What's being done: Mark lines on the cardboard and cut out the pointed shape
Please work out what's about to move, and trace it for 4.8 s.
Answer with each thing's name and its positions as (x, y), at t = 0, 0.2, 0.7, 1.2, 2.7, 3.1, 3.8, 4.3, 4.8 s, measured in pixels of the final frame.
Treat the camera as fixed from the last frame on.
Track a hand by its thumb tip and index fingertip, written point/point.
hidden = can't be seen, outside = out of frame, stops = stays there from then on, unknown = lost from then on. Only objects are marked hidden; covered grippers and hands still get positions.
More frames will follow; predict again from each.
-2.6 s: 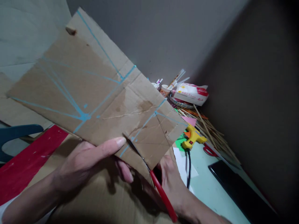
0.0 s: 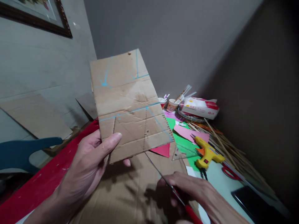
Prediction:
cardboard sheet with blue lines: (127, 103) (125, 102) (126, 99) (123, 100) (127, 105) (128, 106) (129, 111) (129, 110) (131, 113)
red-handled scissors: (177, 194) (173, 193) (170, 187) (163, 187) (160, 185) (157, 189) (156, 186) (156, 189) (156, 185)
left hand: (127, 135)/(128, 132) (129, 139)/(129, 129) (125, 155)/(121, 139) (128, 146)/(120, 141) (127, 150)/(130, 142) (126, 147)/(131, 144) (134, 153)/(139, 165) (133, 151)/(130, 180) (125, 147)/(134, 152)
right hand: outside/(161, 194) outside/(157, 194) (162, 223)/(154, 185) (149, 208)/(153, 204) (142, 199)/(152, 201) (145, 190)/(156, 202) (139, 202)/(137, 195) (140, 188)/(145, 201) (143, 191)/(152, 207)

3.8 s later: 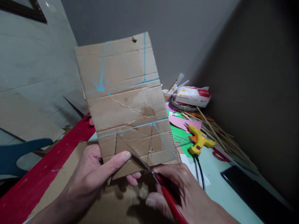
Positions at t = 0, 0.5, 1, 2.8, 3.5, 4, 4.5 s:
cardboard sheet with blue lines: (125, 109) (126, 108) (128, 111) (137, 116) (138, 117) (134, 116) (141, 121)
red-handled scissors: (158, 179) (157, 180) (157, 177) (159, 178) (155, 173) (156, 173) (161, 178)
left hand: (135, 151)/(141, 162) (134, 150)/(133, 176) (125, 147)/(134, 150) (123, 140)/(134, 154) (125, 138)/(132, 148) (124, 135)/(132, 141) (134, 147)/(142, 147)
right hand: (144, 195)/(140, 188) (143, 181)/(148, 191) (146, 184)/(155, 196) (139, 198)/(148, 195) (142, 181)/(152, 194) (151, 196)/(155, 180) (149, 193)/(148, 192)

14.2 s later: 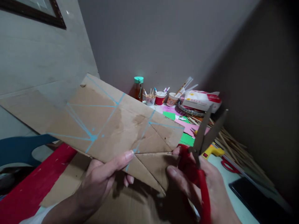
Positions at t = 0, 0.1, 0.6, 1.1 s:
cardboard sheet with blue lines: (119, 128) (121, 128) (126, 128) (130, 127)
right hand: (163, 163)/(172, 158) (161, 163)/(170, 159) (161, 170)/(171, 164) (166, 163)/(171, 162)

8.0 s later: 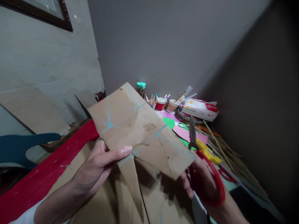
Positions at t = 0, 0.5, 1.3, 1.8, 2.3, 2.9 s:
cardboard sheet with blue lines: (138, 131) (149, 137) (129, 125) (116, 117) (95, 109) (108, 120)
red-handled scissors: (199, 154) (188, 168) (189, 154) (172, 165) (172, 166) (178, 175)
left hand: (133, 146)/(130, 134) (144, 153)/(140, 158) unknown
right hand: (190, 147)/(180, 167) (161, 175)/(182, 185) (177, 158)/(180, 170) (166, 171)/(175, 180) (168, 170)/(174, 162) (170, 197)/(163, 170)

